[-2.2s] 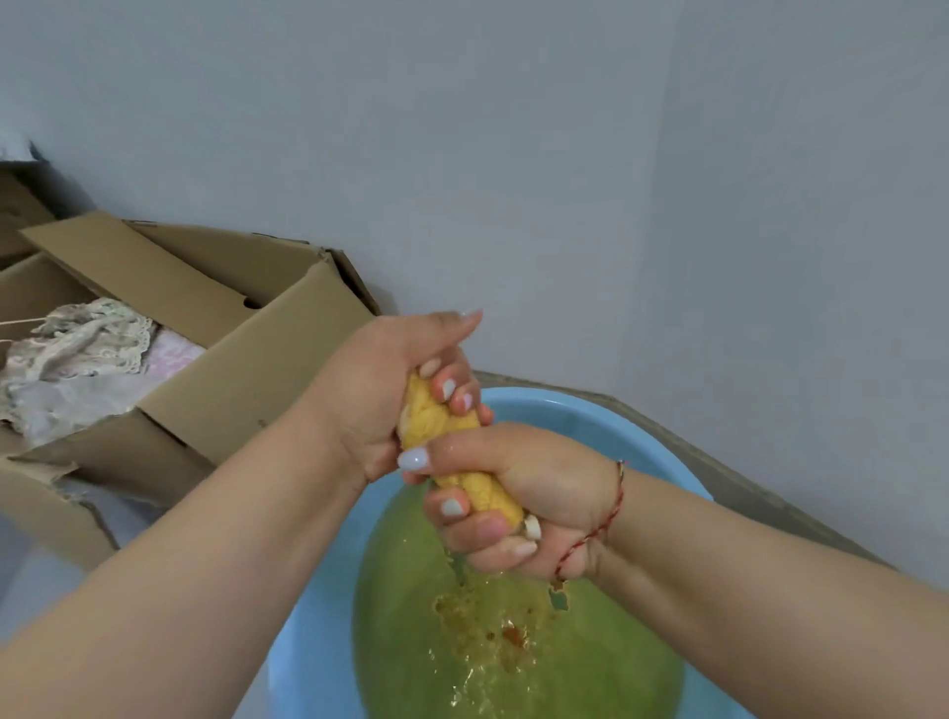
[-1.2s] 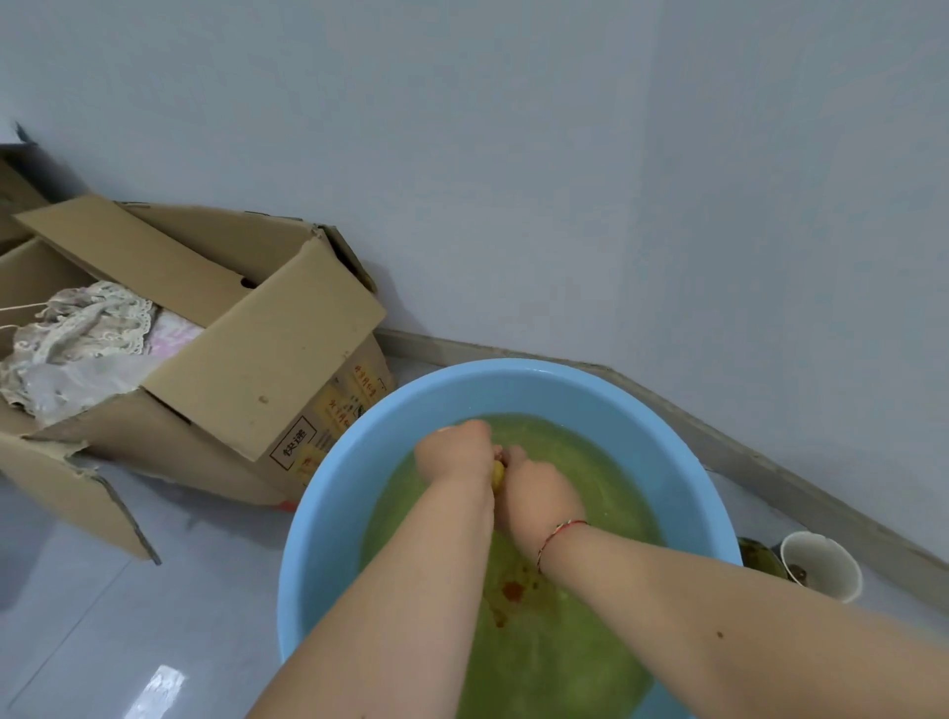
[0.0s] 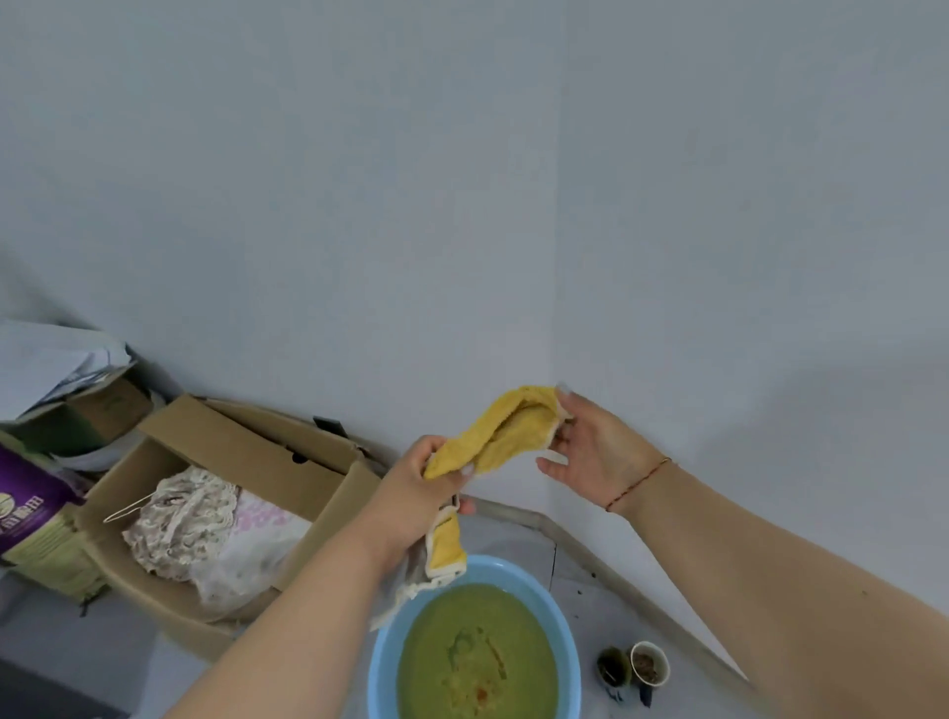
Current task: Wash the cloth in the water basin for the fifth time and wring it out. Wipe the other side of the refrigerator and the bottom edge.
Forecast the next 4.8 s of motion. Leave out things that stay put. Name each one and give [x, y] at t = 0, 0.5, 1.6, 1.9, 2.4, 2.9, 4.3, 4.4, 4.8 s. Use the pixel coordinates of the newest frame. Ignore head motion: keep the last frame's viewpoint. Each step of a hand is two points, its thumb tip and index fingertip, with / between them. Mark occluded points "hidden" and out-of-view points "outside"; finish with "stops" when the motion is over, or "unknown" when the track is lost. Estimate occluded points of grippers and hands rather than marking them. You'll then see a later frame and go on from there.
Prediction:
yellow cloth with white trim: [482, 445] [565, 420] hidden hidden hidden hidden hidden hidden hidden
left hand: [475, 473]/[467, 459] [553, 394]/[541, 369] unknown
right hand: [546, 392]/[527, 406] [523, 345]/[536, 356] unknown

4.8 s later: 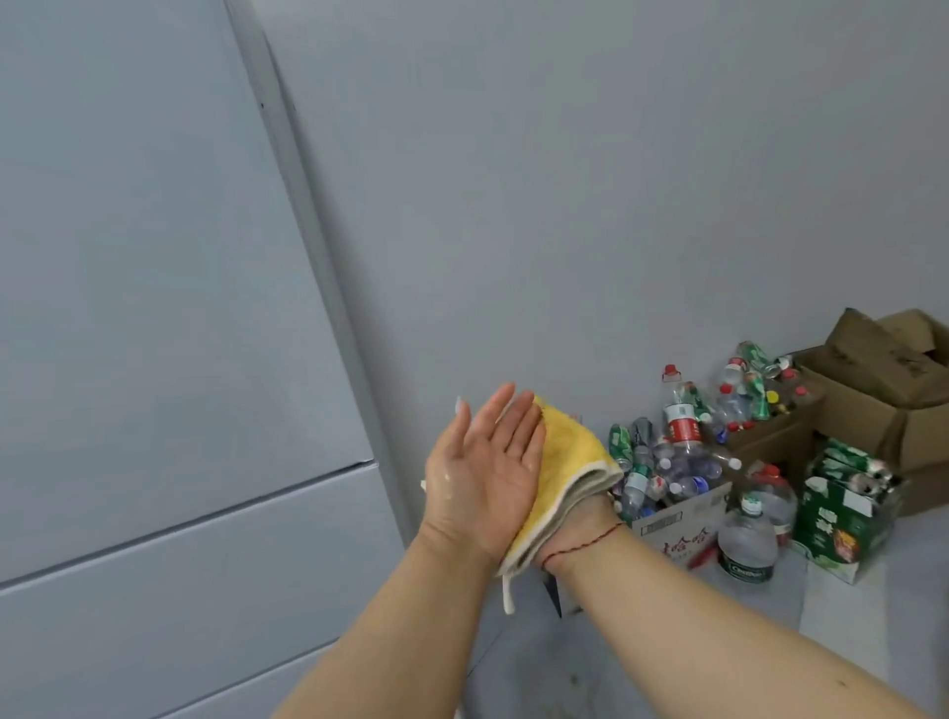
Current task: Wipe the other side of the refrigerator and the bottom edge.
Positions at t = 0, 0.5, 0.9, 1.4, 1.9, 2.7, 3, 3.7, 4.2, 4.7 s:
yellow cloth with white trim: [564, 464] [493, 375] [463, 322] [400, 289] [325, 289] outside outside [267, 49] [327, 252] [317, 199]
left hand: [487, 397]/[532, 394] [480, 330]/[494, 329] [439, 277]/[450, 278] [393, 225]/[396, 245] [223, 198]/[257, 209] outside/[210, 17] outside/[227, 25] outside [311, 152]/[331, 180] [358, 147]/[350, 182]
right hand: [548, 438]/[547, 393] [492, 368]/[492, 328] [460, 310]/[436, 306] [427, 274]/[401, 264] [316, 281]/[312, 251] outside outside [239, 20]/outside [320, 254]/[298, 213] [280, 199]/[274, 160]

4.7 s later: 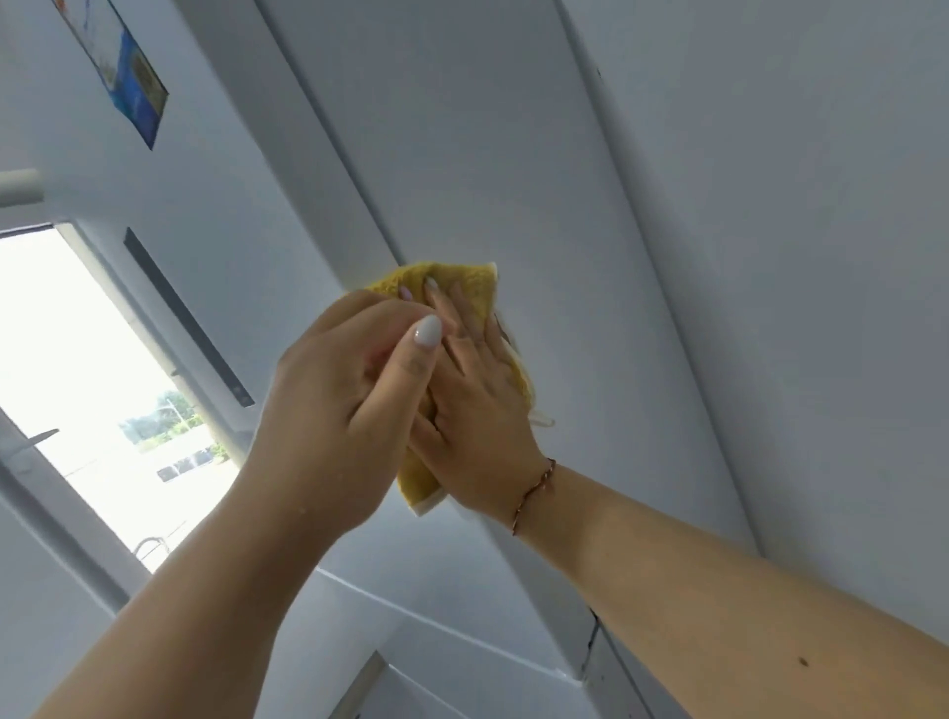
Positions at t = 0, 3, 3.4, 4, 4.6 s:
yellow cloth with white trim: [464, 334] hidden hidden outside outside

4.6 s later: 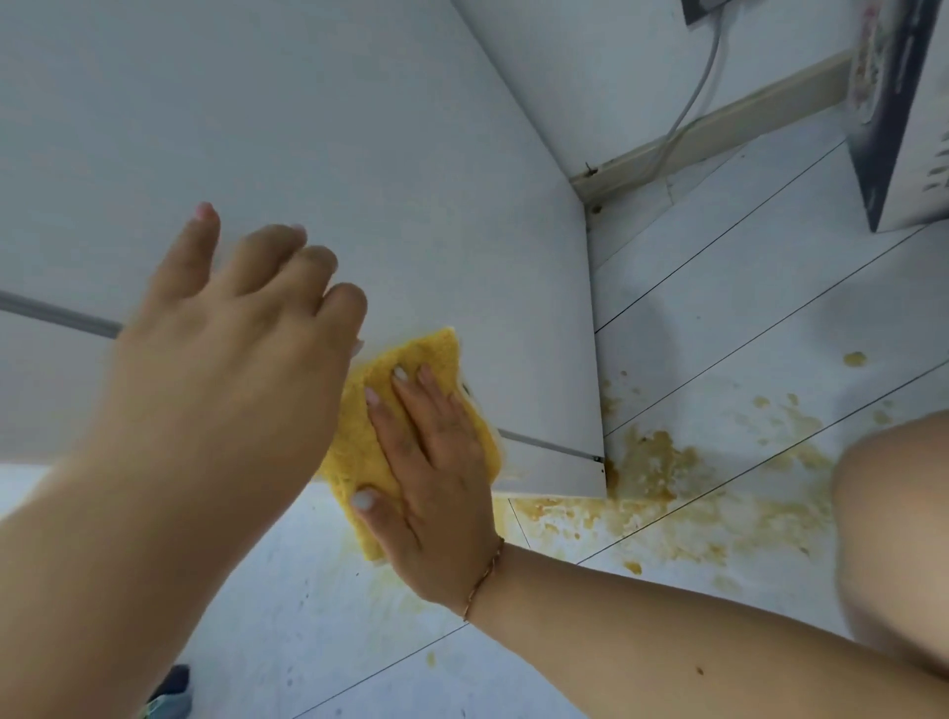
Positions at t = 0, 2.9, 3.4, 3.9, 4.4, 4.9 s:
yellow cloth with white trim: [397, 430] [514, 464] hidden hidden hidden hidden
left hand: [326, 325]/[307, 321] [399, 396]/[421, 374] unknown
right hand: [369, 467]/[379, 377] [527, 452]/[530, 461] unknown

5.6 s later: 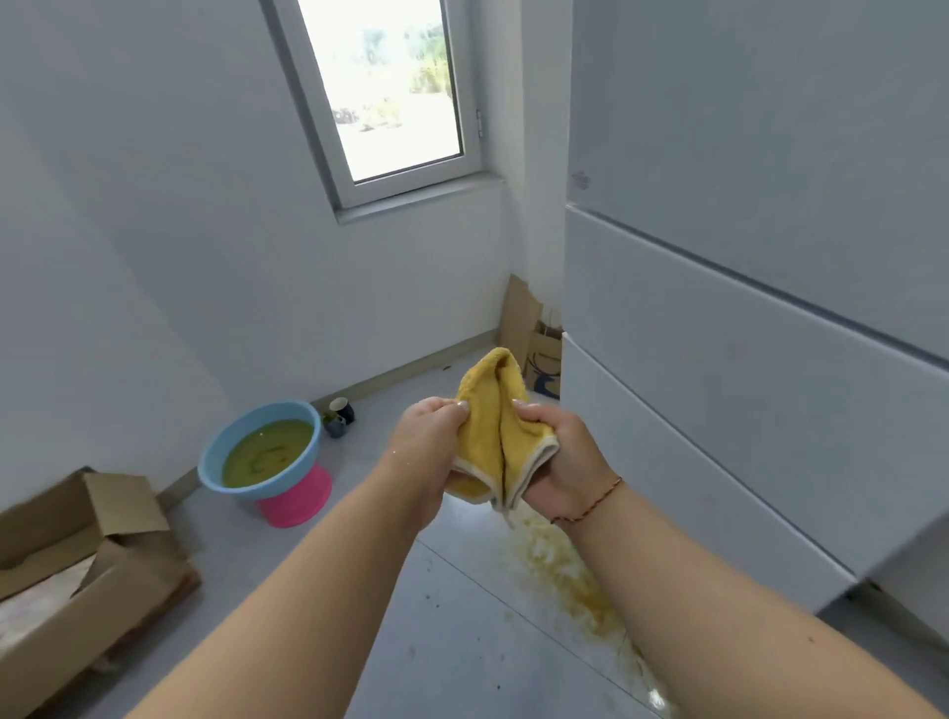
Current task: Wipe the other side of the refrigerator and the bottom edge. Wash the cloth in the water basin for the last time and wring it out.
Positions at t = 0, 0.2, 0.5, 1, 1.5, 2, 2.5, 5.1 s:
yellow cloth with white trim: hidden hidden [328, 396] [251, 358] [184, 379] [207, 392] [242, 419] [235, 436]

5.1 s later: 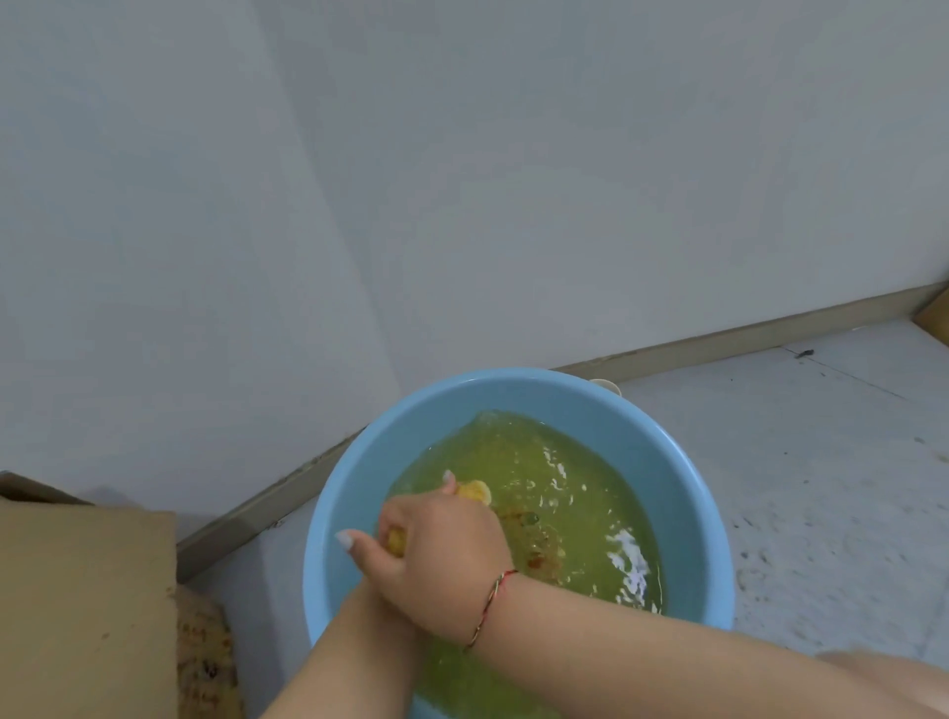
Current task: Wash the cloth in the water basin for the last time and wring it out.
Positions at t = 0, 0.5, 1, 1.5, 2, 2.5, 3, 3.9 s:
yellow cloth with white trim: [460, 501] [479, 544] [480, 469] [483, 492] [498, 523] [473, 555] [472, 540] hidden
right hand: [335, 531]/[382, 546] [492, 518]/[522, 507] [505, 458]/[476, 440] [446, 510]/[445, 520] [511, 596]/[524, 581] [517, 530]/[488, 512] [445, 508]/[425, 586] [496, 478]/[488, 481]

